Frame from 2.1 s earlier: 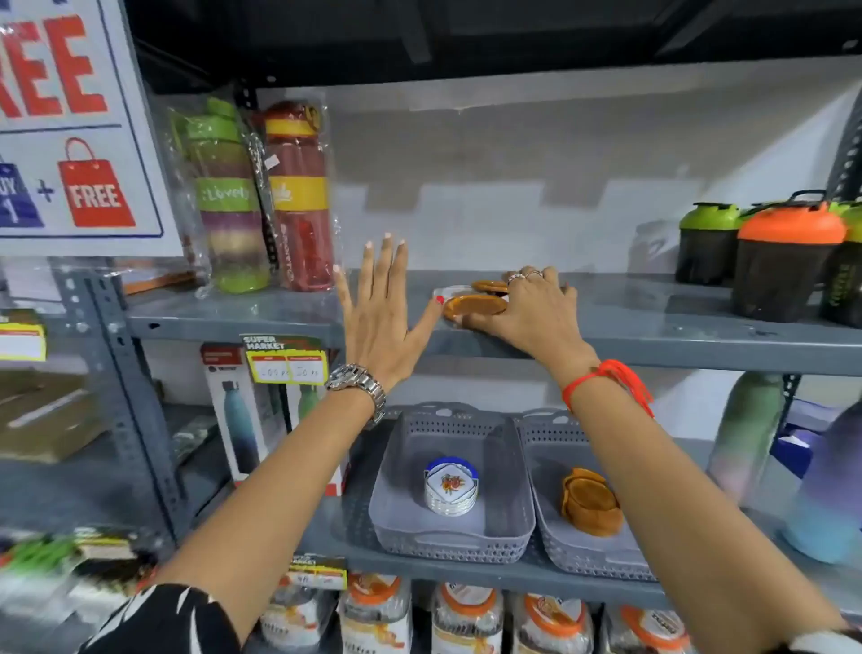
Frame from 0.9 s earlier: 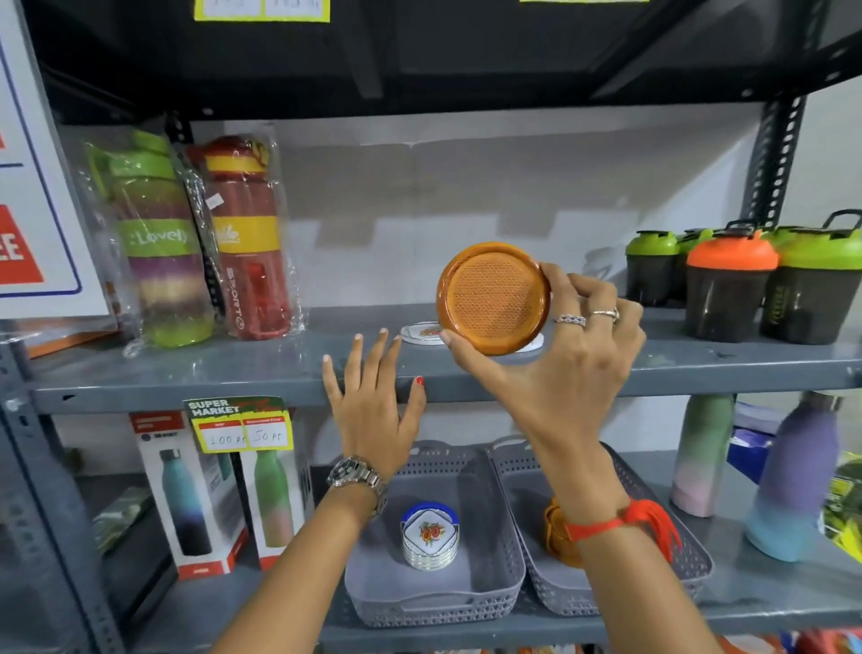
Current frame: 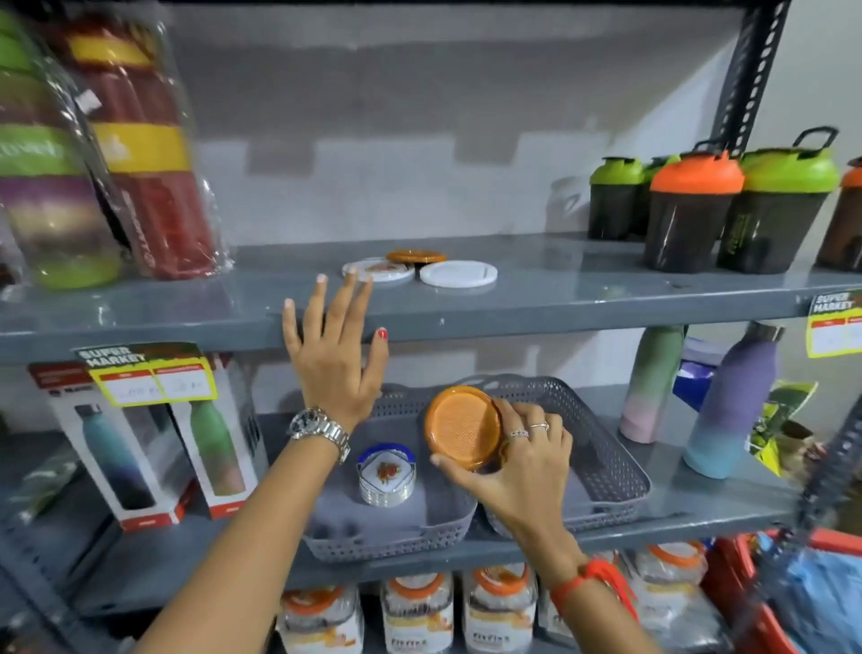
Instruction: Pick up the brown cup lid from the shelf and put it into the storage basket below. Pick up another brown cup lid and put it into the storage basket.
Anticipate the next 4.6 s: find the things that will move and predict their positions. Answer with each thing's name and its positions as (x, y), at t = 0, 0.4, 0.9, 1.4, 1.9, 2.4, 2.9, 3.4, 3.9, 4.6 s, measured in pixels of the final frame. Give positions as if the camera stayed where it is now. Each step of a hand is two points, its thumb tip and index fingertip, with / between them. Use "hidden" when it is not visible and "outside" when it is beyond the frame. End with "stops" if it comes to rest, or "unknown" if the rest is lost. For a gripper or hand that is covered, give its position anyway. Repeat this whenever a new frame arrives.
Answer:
round brown cup lid: (463, 427) (518, 432) (514, 435) (504, 442) (504, 442) (504, 442) (504, 442) (504, 442) hidden hidden
round brown cup lid: (416, 256) (416, 256) (416, 256) (416, 256) (416, 256) (405, 235) (395, 213) (409, 242) (442, 236) (510, 426)
left hand: (381, 318)/(363, 272) (376, 320)/(358, 272) (375, 318)/(358, 272) (375, 315)/(357, 272) (359, 311)/(326, 259) (358, 315)/(325, 264) (360, 317)/(329, 268) (365, 312)/(329, 265) (397, 335)/(371, 300) (398, 313)/(369, 265)
right hand: (436, 452)/(493, 404) (498, 450)/(543, 446) (501, 449)/(536, 454) (508, 408)/(534, 411) (451, 263)/(472, 259) (382, 252)/(424, 242) (368, 228)/(422, 205) (354, 284)/(454, 199) (379, 296)/(513, 187) (481, 441)/(535, 428)

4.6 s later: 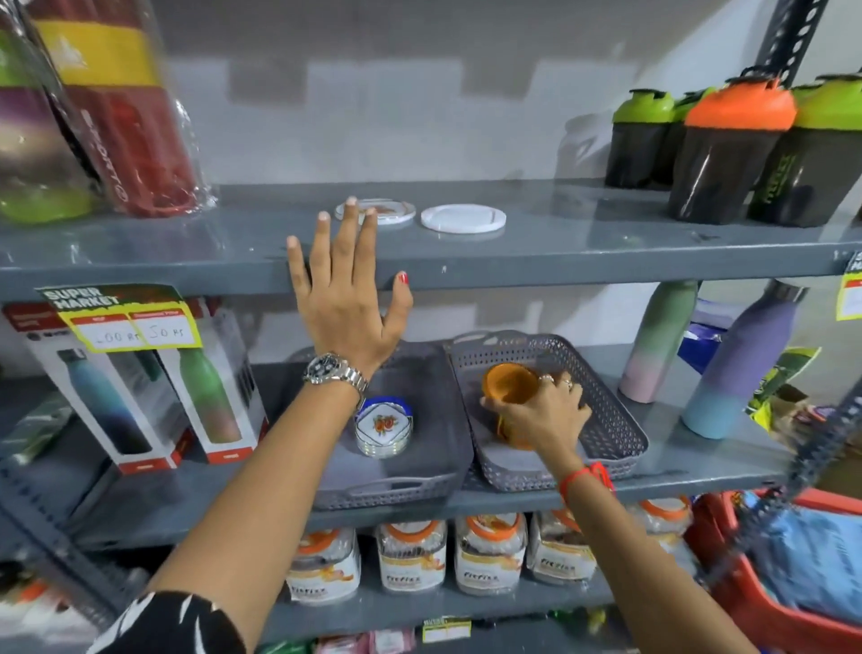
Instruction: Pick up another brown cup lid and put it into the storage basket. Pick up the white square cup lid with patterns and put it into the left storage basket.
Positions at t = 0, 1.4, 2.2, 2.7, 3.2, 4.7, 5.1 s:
round brown cup lid: (512, 384) (520, 401) stops
white floral patterned cup lid: (463, 218) (463, 218) (463, 218) (463, 218) (463, 218) (465, 69) (517, 35)
right hand: (481, 399)/(537, 387) (503, 412)/(546, 409) (493, 412)/(545, 400) (507, 378)/(545, 369) (465, 219)/(523, 194) (418, 158)/(491, 73) (609, 81)/(461, 85)

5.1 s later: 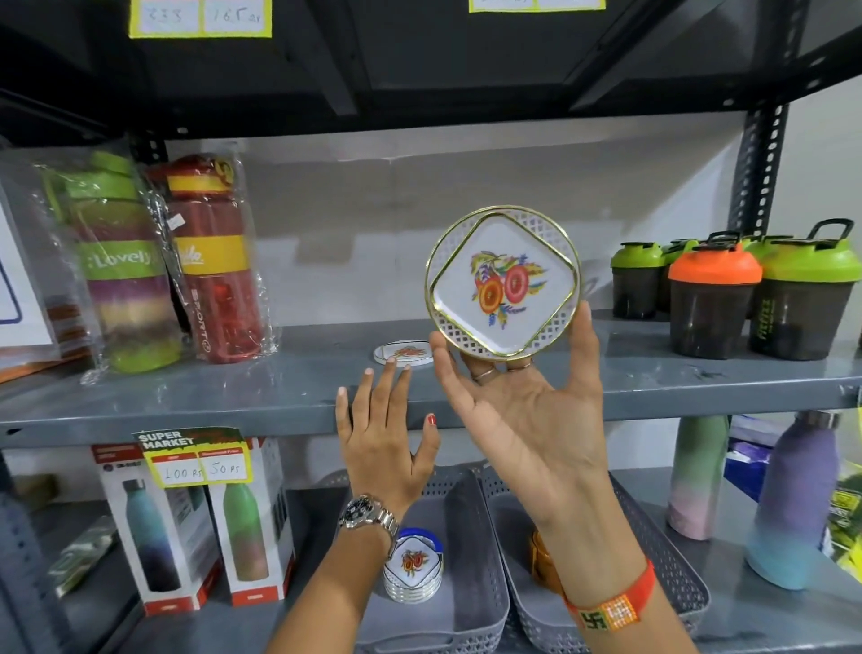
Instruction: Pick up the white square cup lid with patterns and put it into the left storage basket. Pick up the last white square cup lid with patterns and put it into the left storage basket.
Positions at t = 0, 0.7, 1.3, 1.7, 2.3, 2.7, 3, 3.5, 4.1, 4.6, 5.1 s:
white floral patterned cup lid: (502, 283) (472, 502) (406, 565) (407, 567) (403, 564) stops
white floral patterned cup lid: (405, 353) (405, 353) (405, 353) (405, 353) (405, 353) (405, 353) (405, 353) (405, 353) (405, 354) (404, 354) (408, 324)
left hand: (428, 407)/(401, 361) (420, 417)/(401, 369) (419, 411)/(401, 366) (421, 408)/(402, 366) (421, 407)/(401, 365) (422, 408)/(403, 365) (422, 407)/(404, 362) (399, 407)/(377, 355) (359, 402)/(339, 356) stops
right hand: (569, 308)/(469, 302) (513, 492)/(462, 504) (422, 563)/(394, 560) (419, 565)/(403, 575) (405, 625)/(428, 520) (416, 601)/(431, 539) (423, 578)/(431, 523) (444, 462)/(432, 442) (377, 355)/(426, 347) (382, 372)/(427, 346) (364, 369)/(443, 289)

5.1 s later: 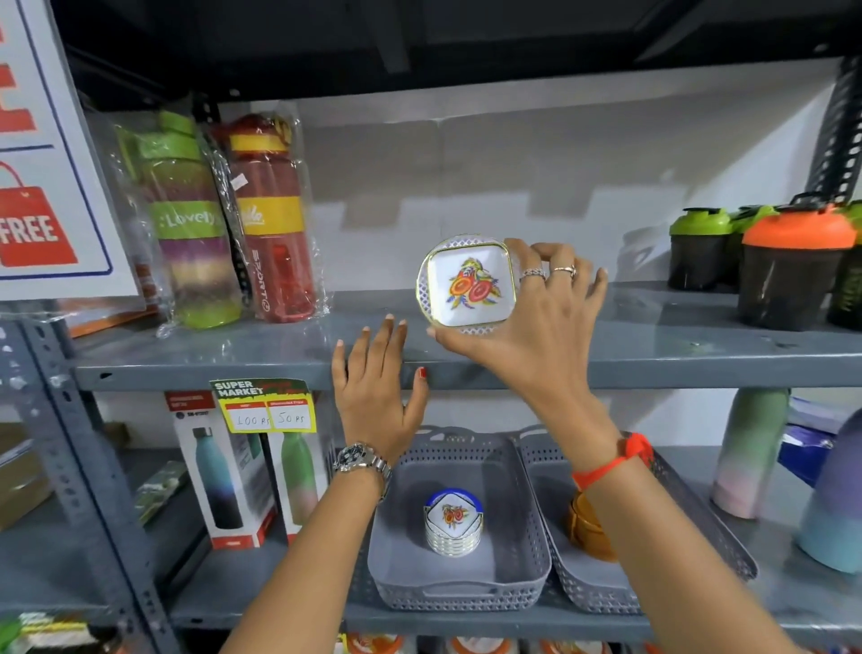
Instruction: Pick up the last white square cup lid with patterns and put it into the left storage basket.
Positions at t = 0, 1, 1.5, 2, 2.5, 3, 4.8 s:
white floral patterned cup lid: (470, 285) (444, 454) (445, 522) (447, 516) (445, 511) (444, 506) (489, 512)
left hand: (418, 360)/(399, 320) (414, 361)/(399, 324) (416, 362)/(398, 321) (416, 361)/(398, 323) (414, 359)/(397, 323) (416, 360)/(399, 324) (527, 366)/(509, 319)
right hand: (431, 326)/(509, 249) (423, 508)/(454, 442) (421, 541)/(473, 521) (422, 542)/(477, 516) (439, 562)/(460, 495) (452, 559)/(456, 496) (596, 539)/(610, 486)

